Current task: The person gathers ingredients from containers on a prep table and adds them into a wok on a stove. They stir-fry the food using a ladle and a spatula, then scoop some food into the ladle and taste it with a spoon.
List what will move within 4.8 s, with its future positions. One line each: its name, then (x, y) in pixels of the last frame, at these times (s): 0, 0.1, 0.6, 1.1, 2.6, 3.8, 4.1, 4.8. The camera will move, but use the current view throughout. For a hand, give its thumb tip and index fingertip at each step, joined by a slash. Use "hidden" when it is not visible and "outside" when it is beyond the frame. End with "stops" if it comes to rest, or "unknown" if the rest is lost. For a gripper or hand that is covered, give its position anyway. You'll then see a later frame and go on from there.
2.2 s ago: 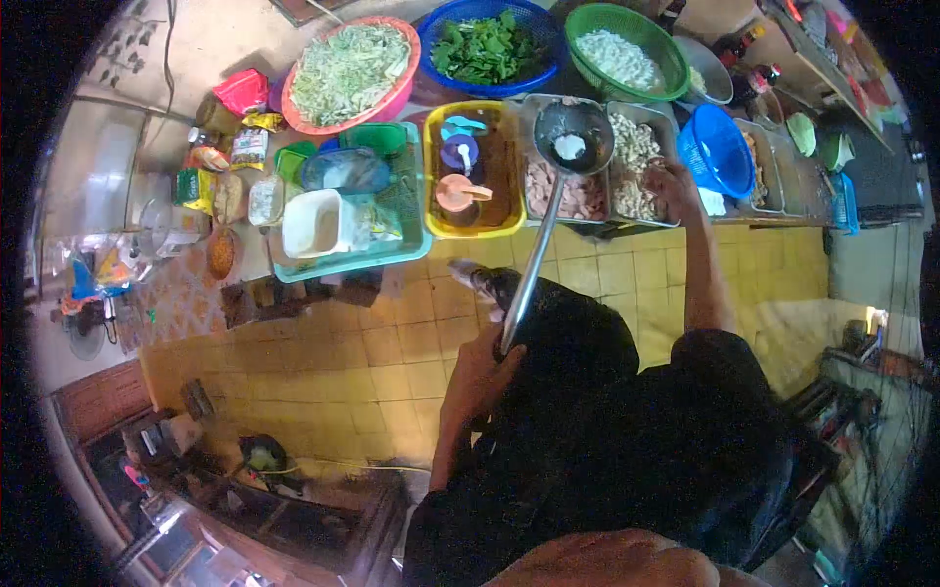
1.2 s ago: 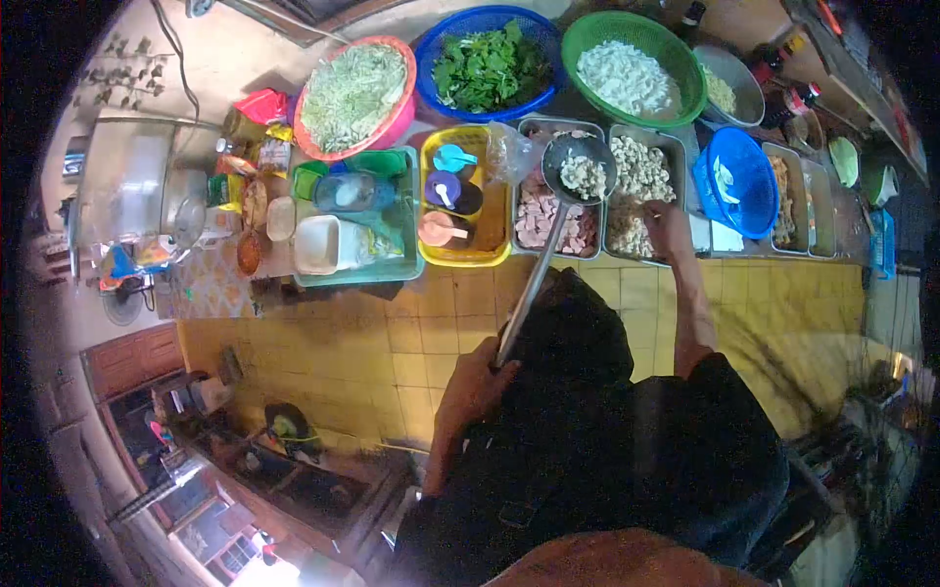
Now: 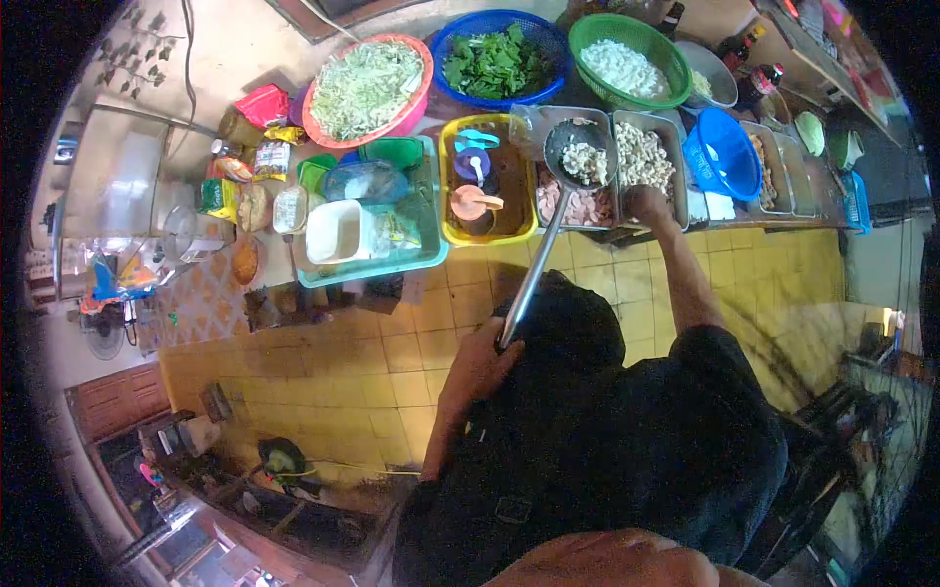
long steel ladle: (552, 230) (556, 230) (563, 240) (398, 330) (239, 361) stops
metal spoon: hidden hidden hidden hidden (251, 246) (247, 275) (249, 283) (244, 283)
handful of chopped meat pieces: (585, 163) (586, 163) (600, 169) (370, 238) (219, 312) (222, 323) stops
left hand: (520, 345)/(507, 335) (524, 342)/(511, 332) (522, 345)/(512, 335) (421, 430)/(414, 410) (256, 408)/(258, 410) stops
right hand: (629, 199)/(631, 197) (640, 191)/(641, 191) (634, 151)/(632, 144) (458, 151)/(446, 128) (260, 253)/(258, 246) (255, 284)/(247, 276) (255, 287)/(254, 282) (245, 284)/(248, 281)

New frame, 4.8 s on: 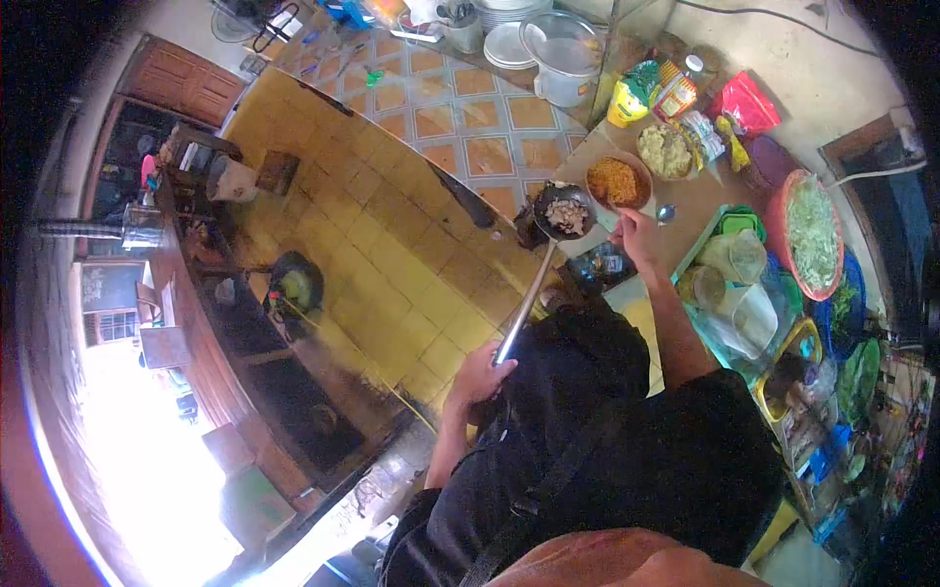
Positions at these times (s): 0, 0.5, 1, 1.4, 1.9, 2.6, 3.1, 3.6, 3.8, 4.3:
long steel ladle: (536, 285) (534, 283) (538, 281) (545, 282) (556, 282) (554, 306) (482, 490) outside outside outside
metal spoon: (614, 208) (603, 204) (616, 205) (602, 206) (622, 202) (629, 178) hidden hidden hidden hidden
handful of chopped meat pieces: (567, 216) (562, 210) (564, 211) (565, 214) (570, 215) (562, 226) (430, 417) outside outside outside
left hand: (514, 362)/(506, 354) (513, 360)/(508, 356) (520, 361)/(514, 354) (530, 363)/(522, 354) (548, 364)/(541, 359) (558, 390)/(551, 387) (530, 527)/(531, 523) outside outside outside
right hand: (621, 215)/(618, 211) (624, 227)/(620, 216) (624, 222)/(621, 214) (637, 216)/(629, 213) (636, 218)/(630, 206) (646, 209)/(644, 193) (594, 260)/(611, 251) (432, 565)/(415, 564) outside outside

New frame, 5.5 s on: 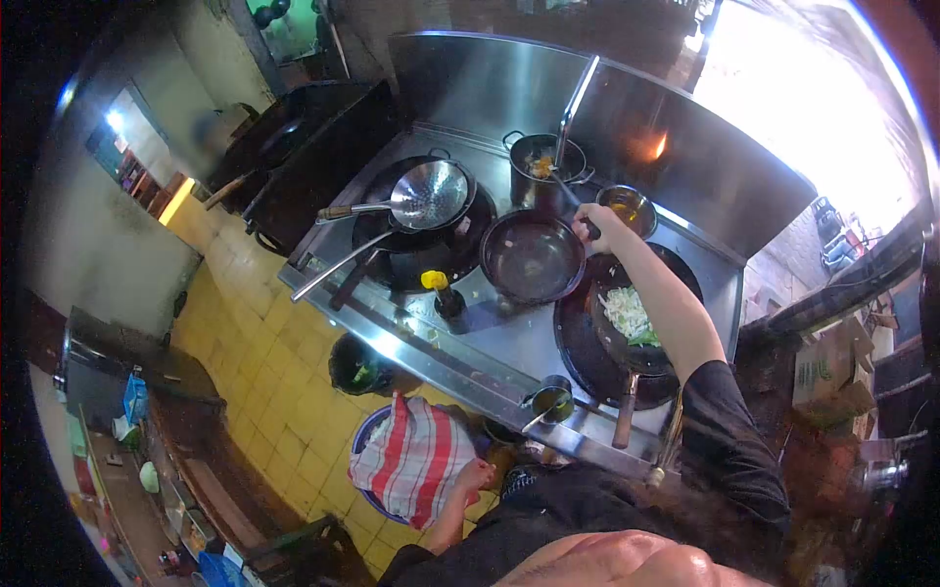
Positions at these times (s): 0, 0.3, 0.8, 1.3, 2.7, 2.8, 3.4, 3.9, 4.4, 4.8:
long steel ladle: (567, 195) (600, 213) (690, 343) (676, 366) (700, 409) (715, 405) (687, 386) (690, 381) (672, 375) (668, 380)
black wok with wooden handle: (634, 311) (634, 311) (634, 311) (634, 311) (651, 330) (643, 347) (642, 308) stops
handful of chopped meat pieces: (540, 164) (552, 161) (672, 281) (662, 313) hidden hidden hidden hidden hidden hidden
left hand: (493, 464)/(490, 472) (505, 465)/(498, 474) (563, 441)/(560, 442) (619, 434)/(613, 439) (650, 445)/(646, 452) (655, 465)/(650, 473) (638, 415)/(632, 420) stops
right hand: (577, 216)/(582, 219) (633, 249)/(624, 250) (695, 407)/(691, 402) (665, 444)/(671, 430) (715, 477)/(719, 455) (728, 478)/(737, 453) (693, 450)/(701, 426) (674, 439)/(681, 427) (680, 442)/(685, 425) (676, 446)/(687, 421)

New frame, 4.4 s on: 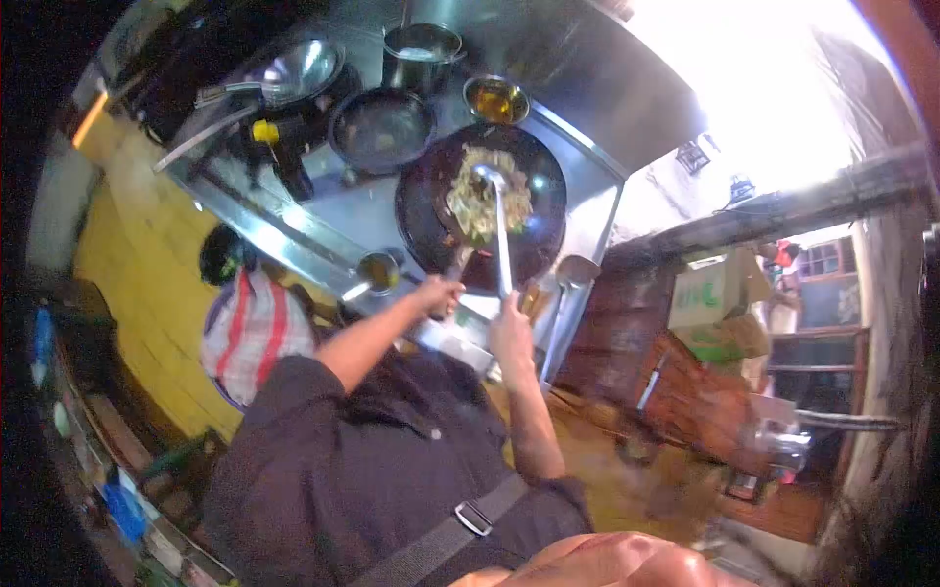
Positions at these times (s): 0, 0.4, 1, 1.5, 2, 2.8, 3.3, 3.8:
long steel ladle: (502, 242) (498, 246) (505, 276) (543, 258) (549, 267) (514, 249) (511, 269) (497, 284)
black wok with wooden handle: (489, 188) (494, 191) (481, 222) (496, 206) (495, 189) (494, 192) (485, 209) (488, 209)
left hand: (466, 287)/(459, 291) (470, 288)/(461, 294) (476, 343)/(472, 352) (455, 305)/(450, 310) (460, 285)/(454, 287) (458, 284)/(450, 286) (493, 295)/(485, 301) (466, 303)/(460, 311)
right hand: (510, 320)/(519, 304) (505, 325)/(520, 298) (524, 371)/(536, 339) (554, 366)/(571, 335) (515, 330)/(536, 314) (526, 324)/(536, 300) (543, 354)/(550, 323) (514, 366)/(524, 335)

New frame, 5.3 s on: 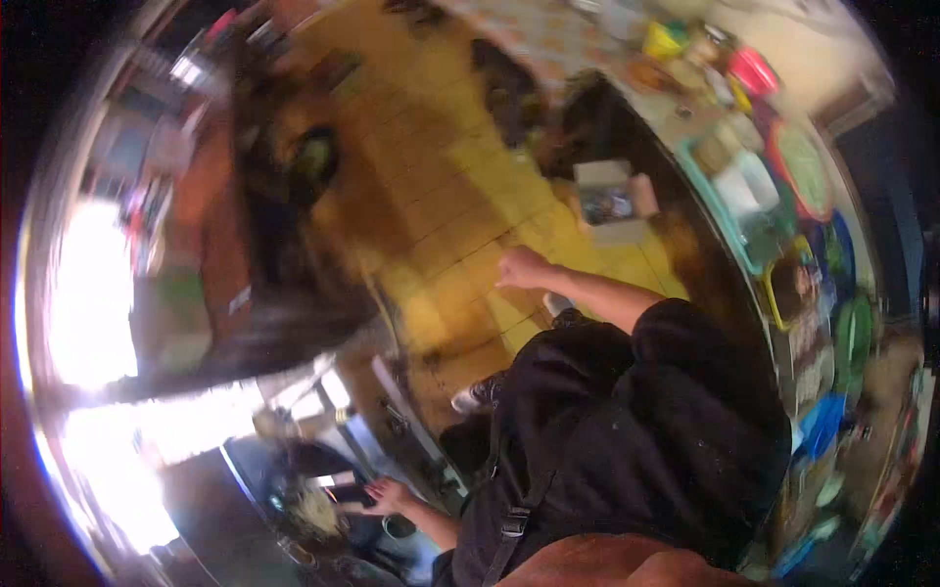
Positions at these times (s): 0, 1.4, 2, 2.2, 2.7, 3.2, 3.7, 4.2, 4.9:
dark sauce bottle with orange cap: (797, 279) hidden (300, 510) (295, 537) (272, 530) (346, 333) (795, 221) (818, 269) hidden
left hand: (359, 499)/(370, 488) (485, 420)/(491, 423) (504, 493)/(506, 487) (529, 490)/(527, 483) (498, 488)/(499, 482) (461, 466)/(468, 461) (449, 387)/(458, 389) (459, 343)/(463, 346) (492, 584)/(559, 497)
right hand: (503, 290)/(517, 282) (734, 206)/(749, 190) (310, 501)/(285, 504) (295, 534)/(281, 535) (283, 531)/(266, 524) (367, 310)/(365, 265) (778, 209)/(807, 223) (818, 264)/(821, 268) (395, 278)/(385, 259)

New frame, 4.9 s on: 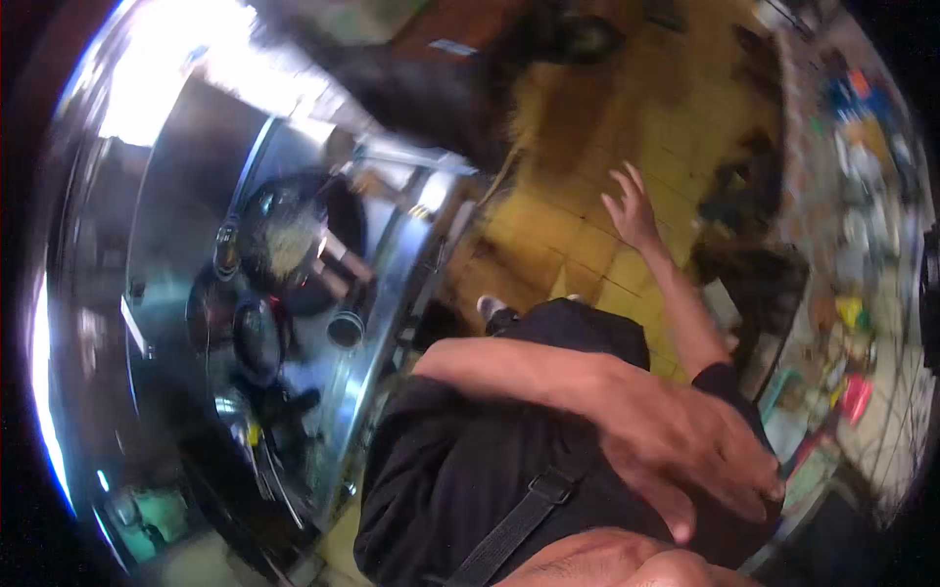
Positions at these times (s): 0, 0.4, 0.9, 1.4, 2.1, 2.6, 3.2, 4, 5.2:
long steel ladle: (327, 239) (327, 239) (310, 202) (296, 227) (292, 231) (311, 234) (303, 209) (303, 234) (307, 217)
black wok with wooden handle: (282, 235) (282, 235) (282, 235) (290, 232) (291, 250) (300, 246) (289, 240) (295, 251) (291, 235)
left hand: (676, 523)/(750, 486) (358, 414)/(403, 341) (338, 391)/(342, 386) (346, 274)/(353, 279) (297, 236)/(301, 246) (316, 261)/(320, 269) (337, 264)/(339, 268) stops
right hand: (613, 200)/(623, 181) (351, 238)/(354, 220) (351, 228)/(344, 214) (335, 210)/(325, 205) (322, 180)/(307, 185) (347, 202)/(334, 199) (321, 202)/(338, 186) (357, 195)/(334, 190) (350, 201)/(335, 197)

